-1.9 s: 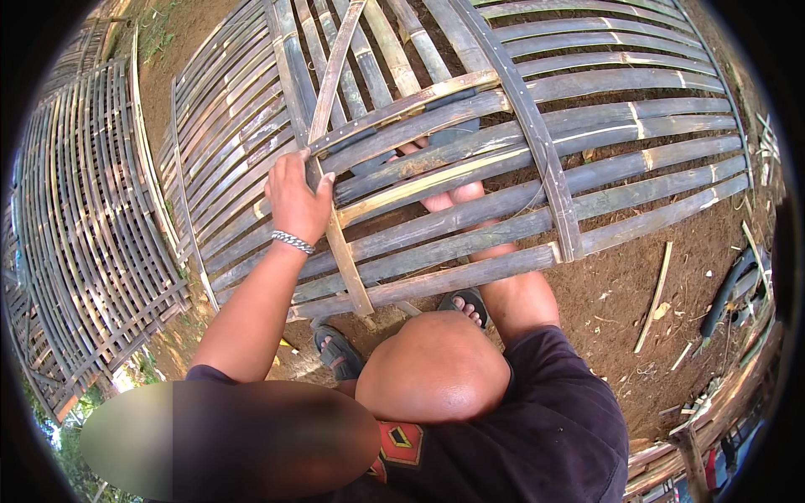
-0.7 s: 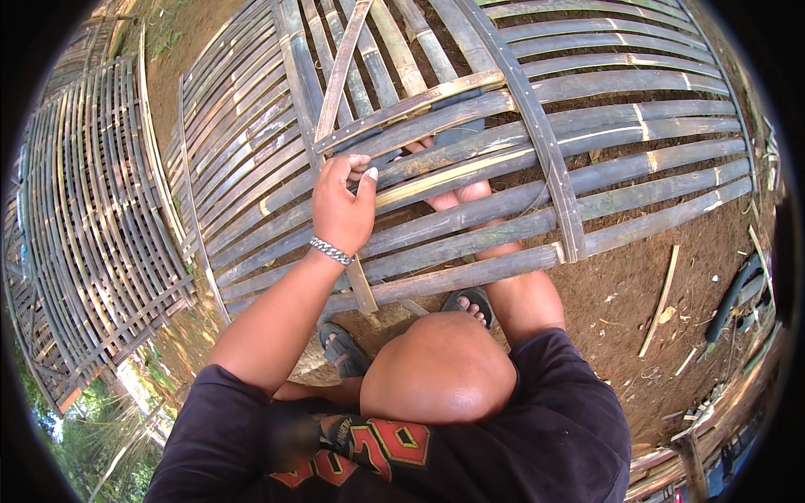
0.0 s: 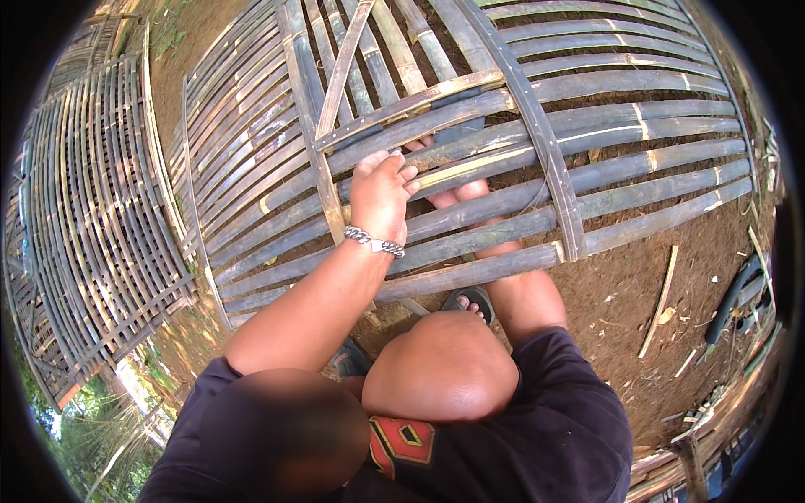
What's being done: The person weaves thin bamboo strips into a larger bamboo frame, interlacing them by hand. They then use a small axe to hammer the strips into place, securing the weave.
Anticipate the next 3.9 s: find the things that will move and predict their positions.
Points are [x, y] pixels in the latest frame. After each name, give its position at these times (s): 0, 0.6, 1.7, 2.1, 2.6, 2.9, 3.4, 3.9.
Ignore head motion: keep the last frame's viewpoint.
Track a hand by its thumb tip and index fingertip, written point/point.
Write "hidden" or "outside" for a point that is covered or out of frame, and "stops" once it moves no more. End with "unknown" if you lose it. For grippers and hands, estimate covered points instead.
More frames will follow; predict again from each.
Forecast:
left hand: [398, 151]/[400, 149] [418, 134]/[462, 80] unknown
right hand: [459, 138]/[426, 129] [456, 143]/[431, 133] [400, 161]/[395, 145] [384, 175]/[383, 160] [371, 179]/[365, 163] [395, 158]/[385, 143] [424, 143]/[397, 130] [434, 139]/[406, 127]

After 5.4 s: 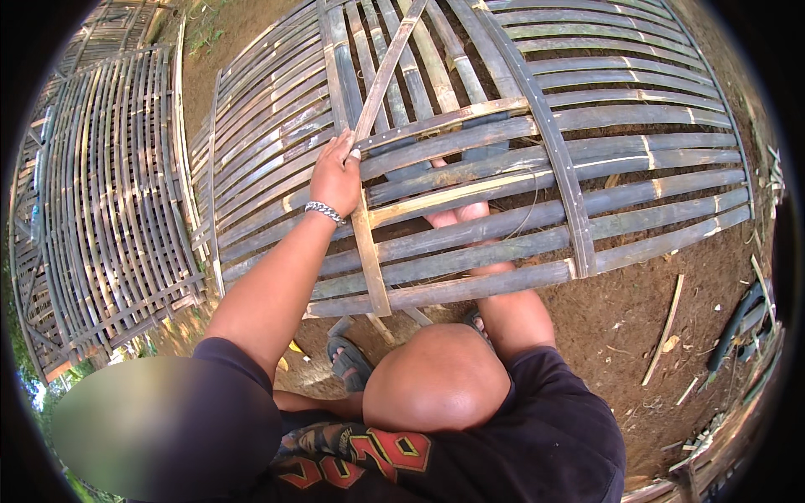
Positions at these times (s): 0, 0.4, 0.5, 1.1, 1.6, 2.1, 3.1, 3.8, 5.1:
small bamboo gate panel with diagonal brace: [409, 44] [409, 44] [409, 44] [409, 38] [418, 27] [419, 20] [412, 22] [410, 12] [402, 20]
left hand: [354, 153]/[349, 134] [349, 165]/[353, 138] [350, 168]/[354, 137] [412, 171]/[418, 140] [440, 153]/[464, 98] [440, 151]/[486, 95] [440, 152]/[485, 101] [450, 158]/[492, 105] [445, 122]/[441, 82]
right hand: [451, 159]/[428, 149] [454, 160]/[425, 152] [455, 160]/[427, 152] [453, 161]/[428, 153] [453, 166]/[427, 161] [443, 174]/[422, 165] [469, 225]/[449, 217] [488, 167]/[490, 141] [497, 169]/[487, 139]

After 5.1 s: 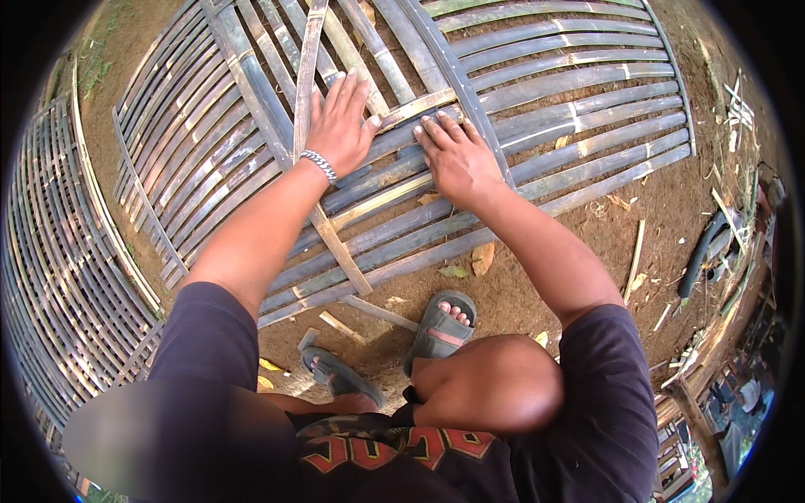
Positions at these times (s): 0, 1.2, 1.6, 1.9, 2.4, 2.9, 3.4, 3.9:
small bamboo gate panel with diagonal brace: [317, 15] [317, 15] [317, 15] [317, 26] [318, 23] [332, 36] [320, 34] outside
left hand: [374, 118]/[365, 78] [374, 108]/[368, 74] [319, 75]/[294, 55] [323, 76]/[303, 59] [323, 73]/[306, 64] outside outside unknown
right hand: [435, 156]/[419, 127] [432, 170]/[423, 133] [429, 169]/[430, 129] [424, 163]/[430, 127] [431, 145]/[454, 117] [446, 128]/[477, 115] [440, 127]/[470, 114] [442, 125]/[471, 112]

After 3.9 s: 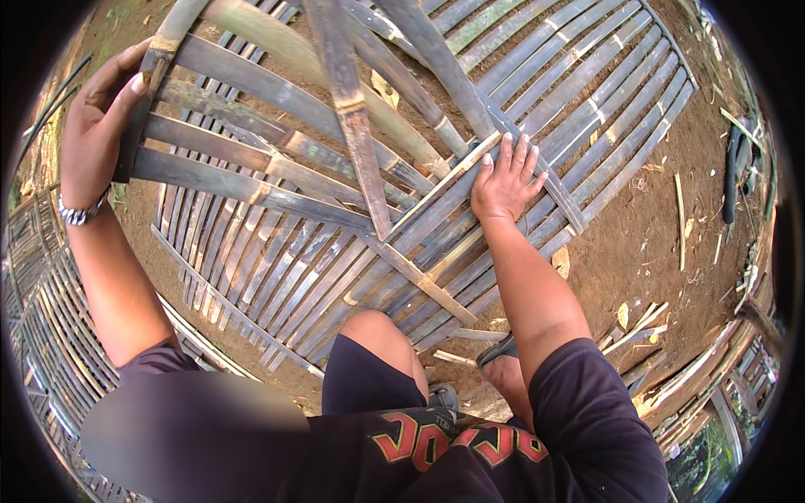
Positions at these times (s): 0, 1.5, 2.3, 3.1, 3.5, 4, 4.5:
left hand: [140, 79]/[152, 45] [266, 66]/[247, 58] [261, 68]/[244, 56] [269, 57]/[244, 49] [245, 47]/[221, 45] [248, 51]/[232, 46] [267, 50]/[239, 42]
right hand: [488, 157]/[507, 136] [488, 163]/[511, 141] [483, 167]/[504, 142] [494, 169]/[515, 144] [500, 168]/[522, 144] [500, 173]/[523, 149] [488, 167]/[510, 143]

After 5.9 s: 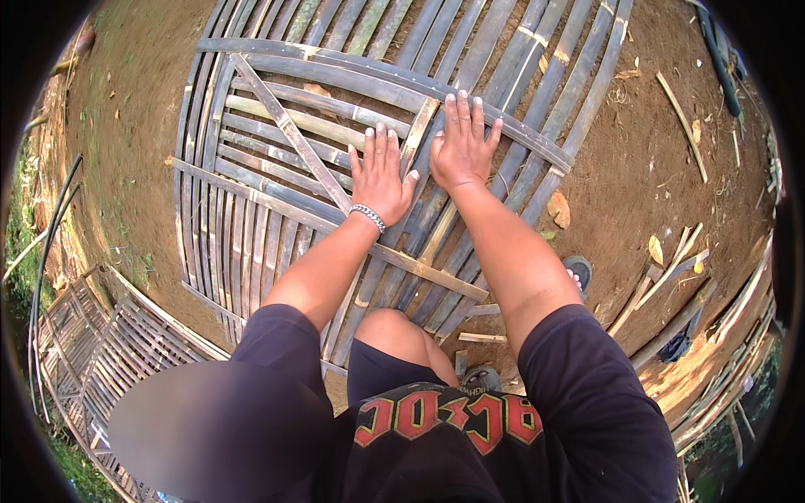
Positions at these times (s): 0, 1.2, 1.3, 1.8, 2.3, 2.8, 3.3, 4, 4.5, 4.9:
small bamboo gate panel with diagonal brace: [292, 133] [292, 133] [292, 133] [292, 133] [292, 133] [292, 133] [315, 121] [317, 123] [297, 113] [274, 141]
left hand: [411, 171]/[389, 131] [414, 168]/[386, 127] [415, 168]/[387, 126] [418, 167]/[391, 126] [422, 166]/[394, 126] [360, 133]/[324, 103] [239, 107]/[216, 116] [232, 100]/[215, 116] [192, 89]/[175, 102] [129, 151]/[128, 151]
right hand: [442, 134]/[451, 97] [453, 182]/[451, 156] [448, 182]/[443, 156] [443, 176]/[434, 147] [440, 141]/[469, 78] [451, 144]/[477, 73] unknown

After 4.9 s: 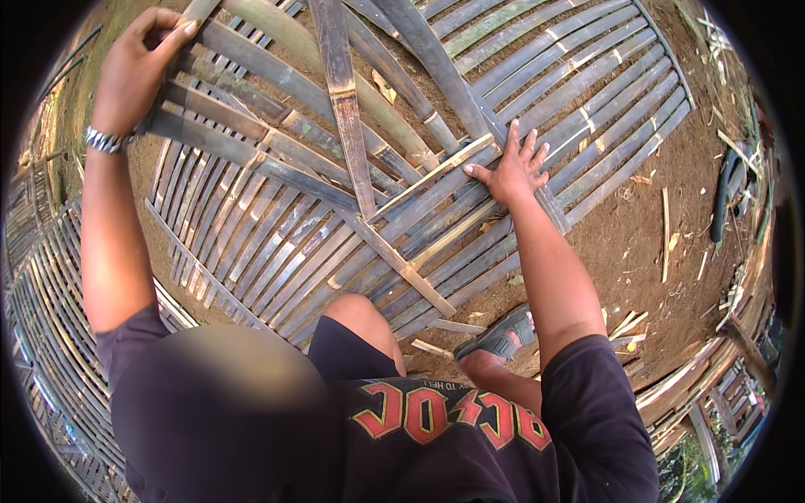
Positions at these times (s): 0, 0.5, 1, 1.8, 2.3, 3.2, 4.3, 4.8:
small bamboo gate panel with diagonal brace: [340, 101] [394, 185] [328, 107] [363, 115] [303, 73] [343, 87] stops
left hand: [190, 30]/[184, 31] [198, 298]/[150, 134] [147, 87]/[160, 49] [133, 73]/[155, 6] [194, 26]/[198, 18] [434, 205]/[437, 189] [441, 191]/[441, 170] [438, 189]/[439, 167]

